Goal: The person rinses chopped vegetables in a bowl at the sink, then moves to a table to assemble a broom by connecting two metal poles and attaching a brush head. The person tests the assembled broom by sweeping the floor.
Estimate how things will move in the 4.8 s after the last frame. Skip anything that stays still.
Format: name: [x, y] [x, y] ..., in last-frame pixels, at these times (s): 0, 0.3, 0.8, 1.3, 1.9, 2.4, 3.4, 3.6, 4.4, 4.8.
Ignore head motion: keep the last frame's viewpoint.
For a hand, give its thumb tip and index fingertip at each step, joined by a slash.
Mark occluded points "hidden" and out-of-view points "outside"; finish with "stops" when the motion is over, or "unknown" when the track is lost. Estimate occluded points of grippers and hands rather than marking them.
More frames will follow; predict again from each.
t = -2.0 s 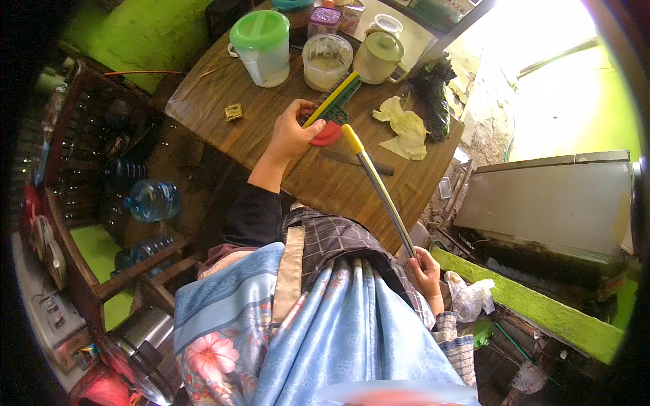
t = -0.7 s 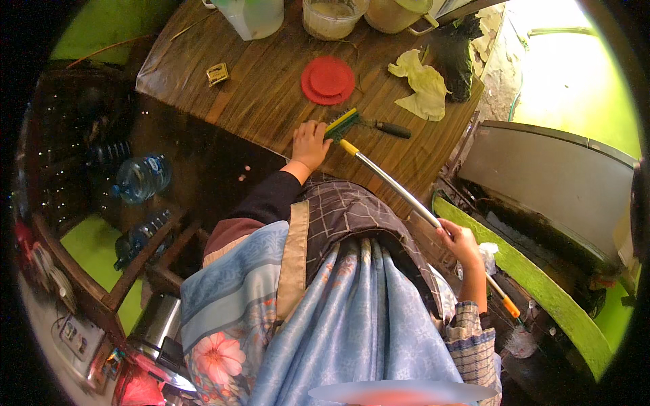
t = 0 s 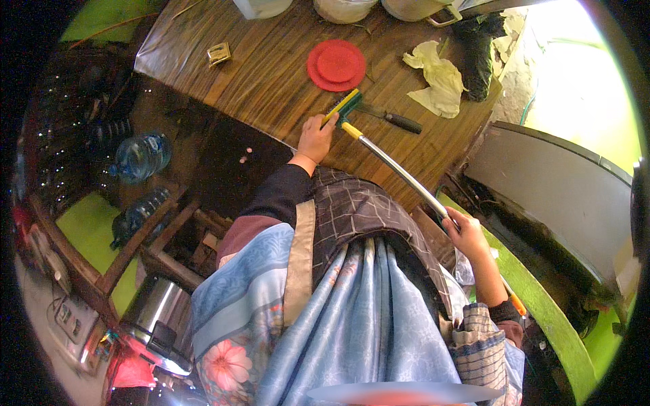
long-handled scrub broom: [401, 172] [395, 173] [395, 154] [408, 166] [418, 156] [405, 158] [394, 150] [402, 150] [369, 132] [383, 147]
left hand: [329, 131]/[338, 115] [329, 131]/[337, 115] [325, 116]/[313, 96] [326, 130]/[317, 108] [319, 99]/[313, 96] [317, 103]/[314, 101] [318, 104]/[315, 100] [317, 102]/[315, 98] [295, 92]/[304, 80] [296, 90]/[295, 80]
right hand: [446, 222]/[447, 208] [437, 227]/[440, 212] [443, 213]/[444, 199] [452, 205]/[450, 189] [461, 182]/[455, 163] [454, 187]/[449, 166] [446, 178]/[440, 161] [446, 174]/[443, 159] [431, 212]/[416, 198] [435, 216]/[438, 198]

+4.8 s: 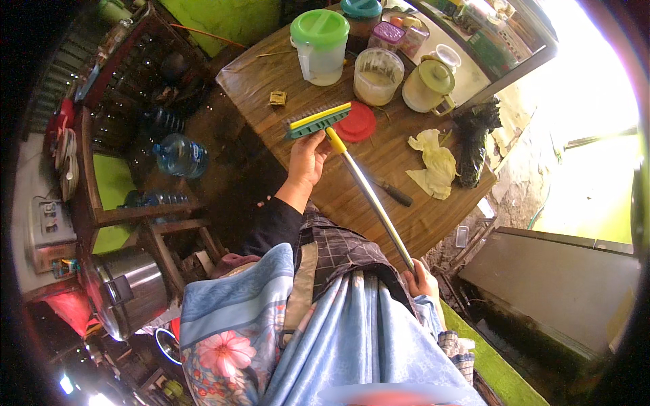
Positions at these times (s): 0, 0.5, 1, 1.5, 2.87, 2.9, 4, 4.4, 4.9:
long-handled scrub broom: [369, 193] [373, 208] [358, 201] [271, 194] [294, 273] [295, 275] [230, 396] outside [174, 403]
left hand: [318, 130]/[321, 126] [321, 140]/[328, 141] [308, 173]/[317, 173] [233, 164]/[239, 169] [329, 353]/[333, 354] [333, 355]/[337, 355] [314, 396]/[316, 390] [293, 399]/[296, 397] outside
right hand: [406, 274]/[413, 258] [413, 285]/[416, 273] [416, 272]/[422, 265] [380, 236]/[380, 217] [338, 272]/[344, 273] [338, 274]/[344, 272] [235, 381]/[240, 385] [202, 391]/[201, 387] [176, 383]/[173, 381]

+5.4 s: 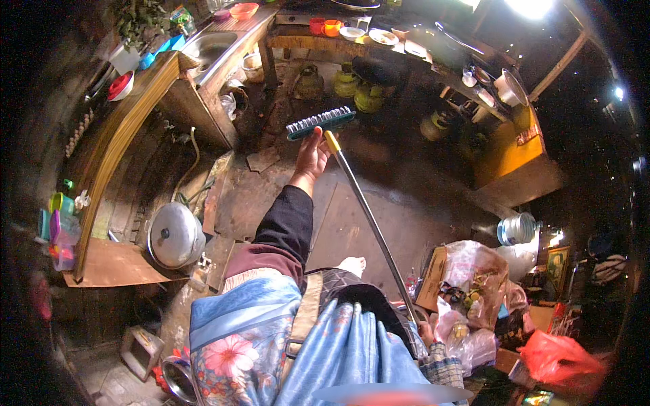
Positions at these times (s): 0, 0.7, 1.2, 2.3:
long-handled scrub broom: [364, 205] [375, 131] [370, 111] [463, 187]
left hand: [313, 128]/[321, 126] [323, 69]/[337, 64] [328, 45]/[344, 44] [453, 124]/[450, 133]
right hand: [411, 328]/[415, 327] [435, 236]/[439, 236] [428, 213]/[431, 210] [466, 245]/[463, 255]

